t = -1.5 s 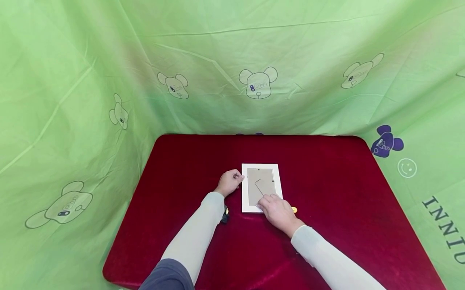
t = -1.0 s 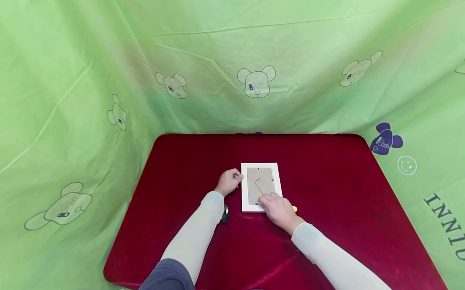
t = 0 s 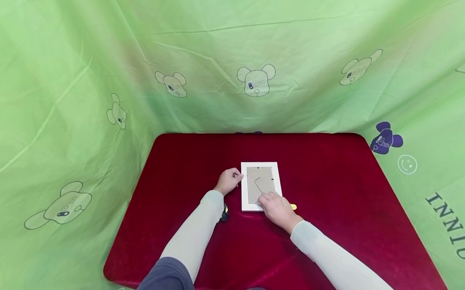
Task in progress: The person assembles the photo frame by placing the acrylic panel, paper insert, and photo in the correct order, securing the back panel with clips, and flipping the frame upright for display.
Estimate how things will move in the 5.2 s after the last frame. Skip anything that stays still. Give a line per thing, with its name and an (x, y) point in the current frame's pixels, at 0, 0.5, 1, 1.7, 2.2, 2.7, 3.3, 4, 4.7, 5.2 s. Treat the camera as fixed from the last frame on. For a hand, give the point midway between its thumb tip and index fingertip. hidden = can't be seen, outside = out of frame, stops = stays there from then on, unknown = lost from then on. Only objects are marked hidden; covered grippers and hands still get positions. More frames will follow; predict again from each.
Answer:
yellow-handled screwdriver: (280, 205) (280, 204) (279, 204) (279, 204) (279, 204) (279, 203) (276, 205) (272, 206) (258, 211) (251, 215)
right hand: (264, 205) (265, 205) (265, 204) (265, 204) (264, 205) (264, 204) (266, 199) (270, 190) (265, 197) (260, 201)

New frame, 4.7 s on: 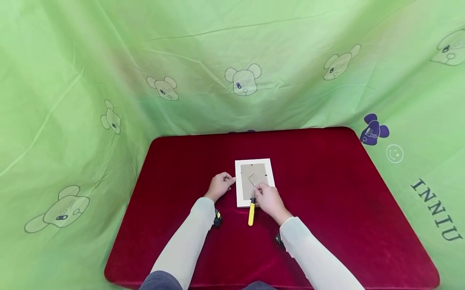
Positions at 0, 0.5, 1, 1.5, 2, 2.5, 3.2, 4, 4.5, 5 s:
yellow-handled screwdriver: (253, 206) (246, 211) (244, 213) stops
right hand: (259, 192) (253, 197) (254, 199) (254, 201) (259, 196) (270, 184) (280, 179) (278, 176) stops

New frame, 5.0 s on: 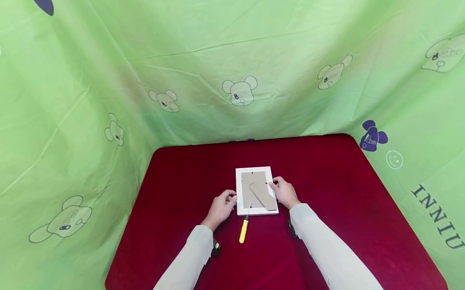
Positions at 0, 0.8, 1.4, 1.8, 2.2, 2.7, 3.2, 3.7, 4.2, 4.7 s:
yellow-handled screwdriver: (246, 223) (245, 223) (246, 223) (243, 222) (238, 212) (230, 206) (233, 199) (236, 197) stops
left hand: (241, 197) (254, 216) (254, 212) (252, 211) (242, 202) (241, 192) (241, 184) stops

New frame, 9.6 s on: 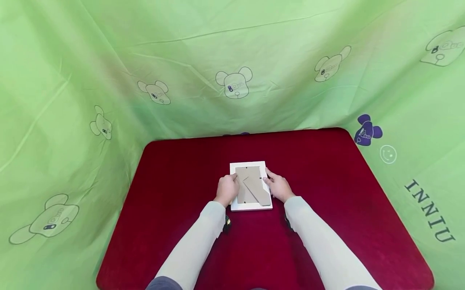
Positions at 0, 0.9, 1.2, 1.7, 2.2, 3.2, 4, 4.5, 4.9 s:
yellow-handled screwdriver: hidden (229, 188) (223, 185) (212, 184) (202, 187) (202, 191) stops
left hand: (240, 177) (237, 175) (230, 172) (218, 172) (209, 177) (209, 182) (208, 181) (207, 179) (214, 180)

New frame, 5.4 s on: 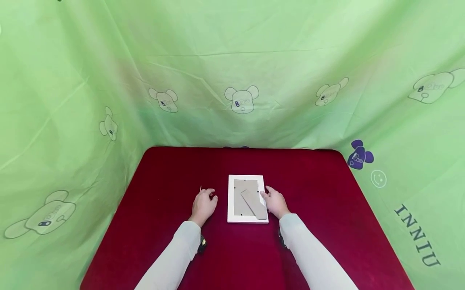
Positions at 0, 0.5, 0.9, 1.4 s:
right hand: (269, 189) (266, 196) (266, 201) unknown

